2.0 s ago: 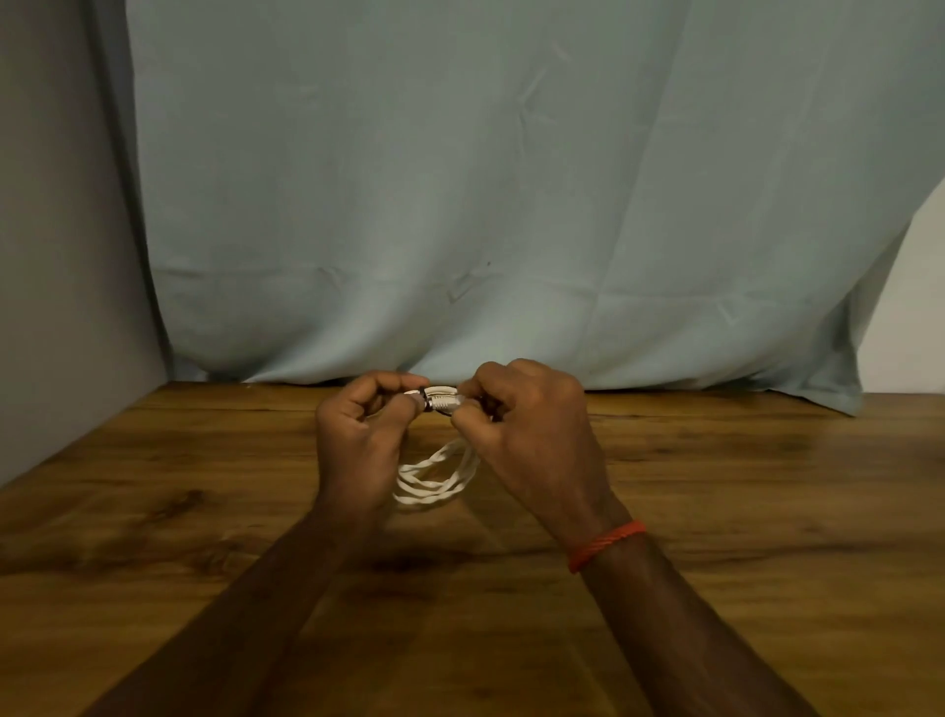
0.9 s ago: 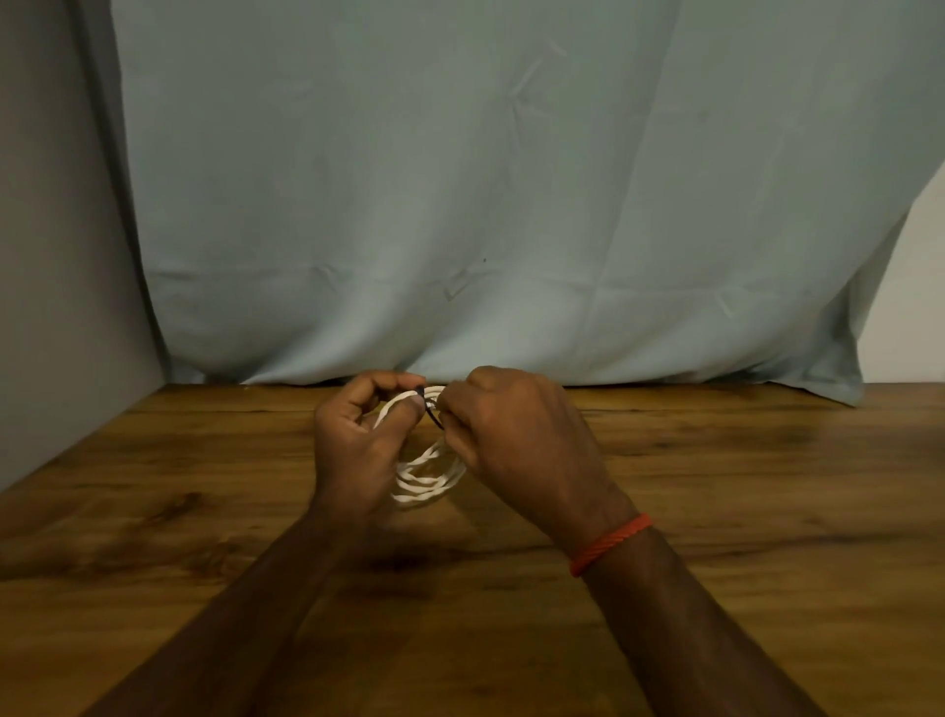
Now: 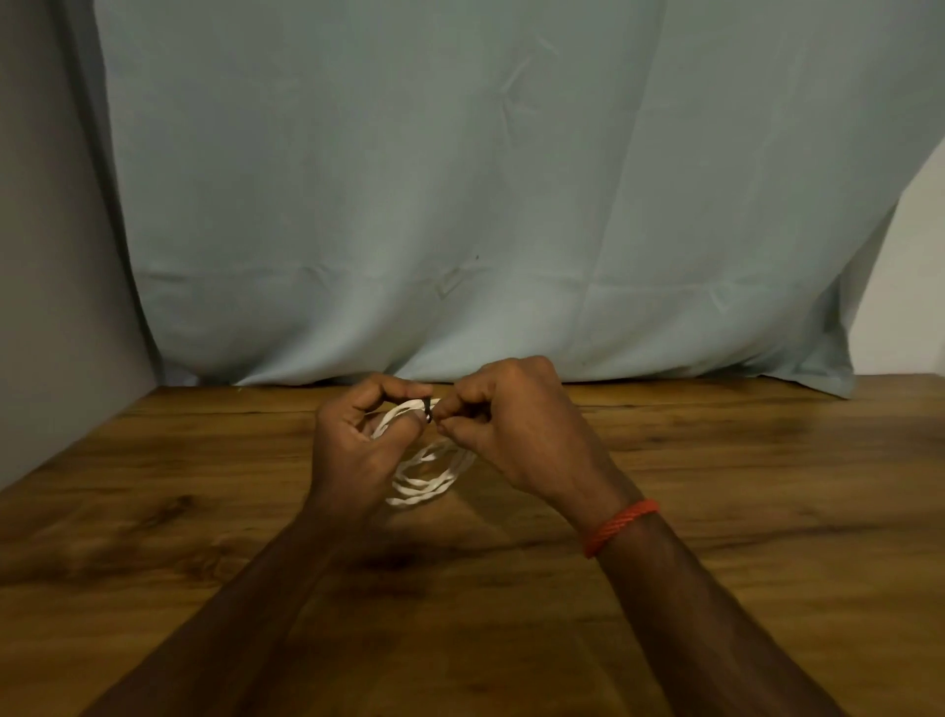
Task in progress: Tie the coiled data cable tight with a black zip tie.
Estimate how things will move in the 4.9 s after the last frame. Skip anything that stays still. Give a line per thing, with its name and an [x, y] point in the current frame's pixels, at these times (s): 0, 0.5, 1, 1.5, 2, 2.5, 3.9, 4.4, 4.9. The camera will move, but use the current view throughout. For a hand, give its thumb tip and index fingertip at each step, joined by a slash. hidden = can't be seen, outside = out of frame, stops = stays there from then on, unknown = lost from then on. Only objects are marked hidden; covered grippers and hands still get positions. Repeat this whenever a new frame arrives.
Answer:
coiled white data cable: [422, 451] [422, 450] [428, 446] [420, 440] [433, 452] [431, 449] [432, 455] [434, 455] [439, 462]
black zip tie: [428, 409] [436, 415] [439, 414] [437, 404] [445, 413] [440, 405] [445, 412] stops
left hand: [422, 409]/[429, 395] [418, 406]/[430, 388] [428, 410]/[430, 384] [431, 402]/[426, 379] [429, 404]/[436, 387] [418, 398]/[425, 383] [435, 408]/[435, 388] [431, 389]/[431, 395] [419, 386]/[421, 393]
right hand: [442, 419]/[432, 410] [443, 406]/[435, 400] [461, 386]/[449, 402] [449, 390]/[443, 393] [455, 402]/[460, 395] [462, 406]/[463, 392] [449, 403]/[441, 394] [444, 402]/[455, 380] [434, 393]/[438, 377]

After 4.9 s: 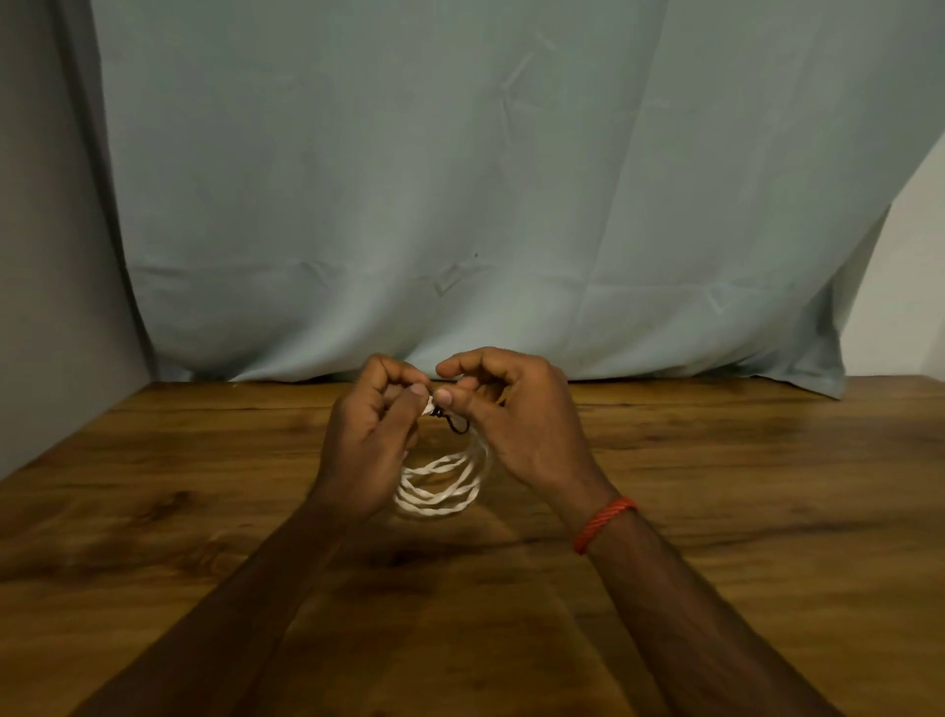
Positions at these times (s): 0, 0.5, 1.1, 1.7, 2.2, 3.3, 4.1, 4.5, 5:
coiled white data cable: [440, 458] [458, 478] [485, 494] [474, 469] [437, 438] [452, 466] [449, 471] [454, 472] [572, 445]
black zip tie: [447, 414] [458, 402] [507, 379] [460, 394] [420, 407] [472, 404] [443, 414] [456, 401] hidden
left hand: [420, 383]/[422, 390] [447, 382]/[445, 352] [502, 432]/[481, 454] [475, 396]/[475, 417] [409, 366]/[423, 401] [477, 427]/[471, 428] [430, 375]/[437, 394] [357, 351]/[427, 381] [539, 447]/[529, 414]
right hand: [435, 390]/[439, 374] [457, 372]/[454, 383] [512, 346]/[509, 360] [461, 425]/[458, 440] [465, 377]/[457, 363] [463, 392]/[478, 387] [440, 370]/[442, 431] [424, 398]/[462, 443] [583, 354]/[604, 430]

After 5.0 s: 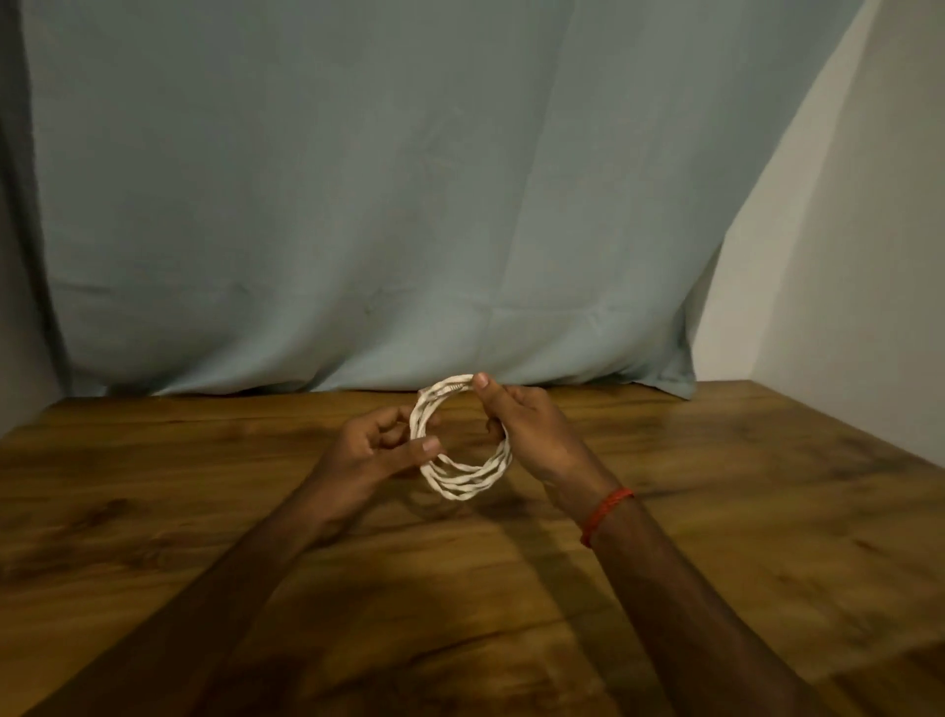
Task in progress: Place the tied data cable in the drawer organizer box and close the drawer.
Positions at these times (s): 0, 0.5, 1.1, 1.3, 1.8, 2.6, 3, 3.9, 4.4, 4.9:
coiled white data cable: [462, 436] [675, 496] outside outside outside outside outside outside stops
left hand: [442, 440]/[438, 416] [613, 462]/[617, 474] outside outside outside outside outside unknown
right hand: [475, 370]/[490, 426] [683, 403]/[672, 472] outside outside outside outside outside outside unknown

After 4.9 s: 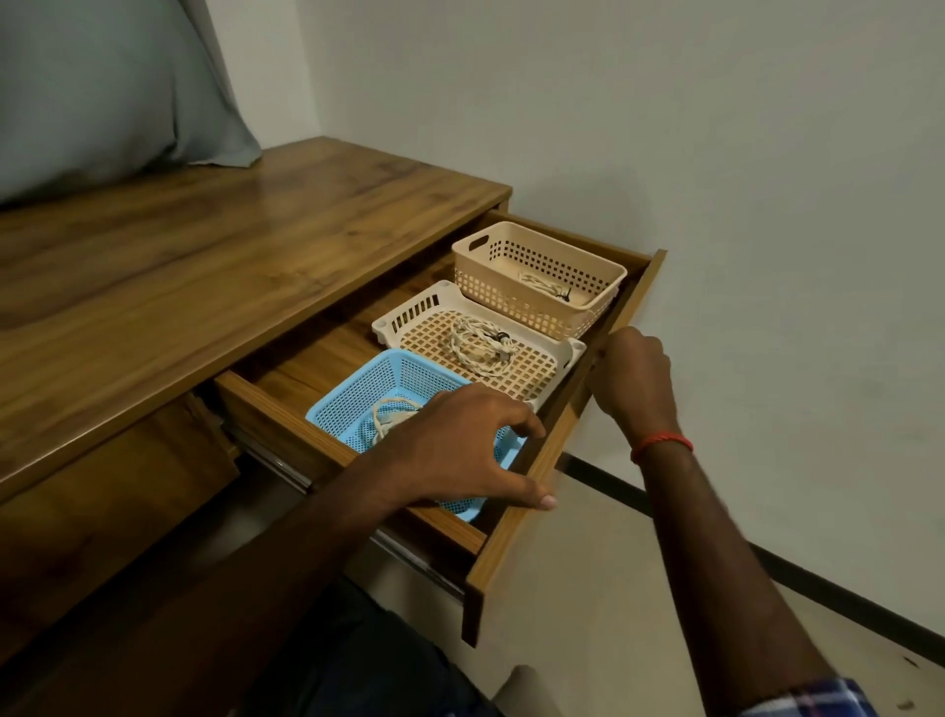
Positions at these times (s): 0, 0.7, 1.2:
wooden drawer: [436, 377] [389, 329] [370, 309]
left hand: [559, 493]/[542, 428] [431, 402]/[425, 349] [357, 359]/[335, 284]
right hand: [592, 357]/[595, 353] [478, 318]/[483, 304] [403, 322]/[427, 271]

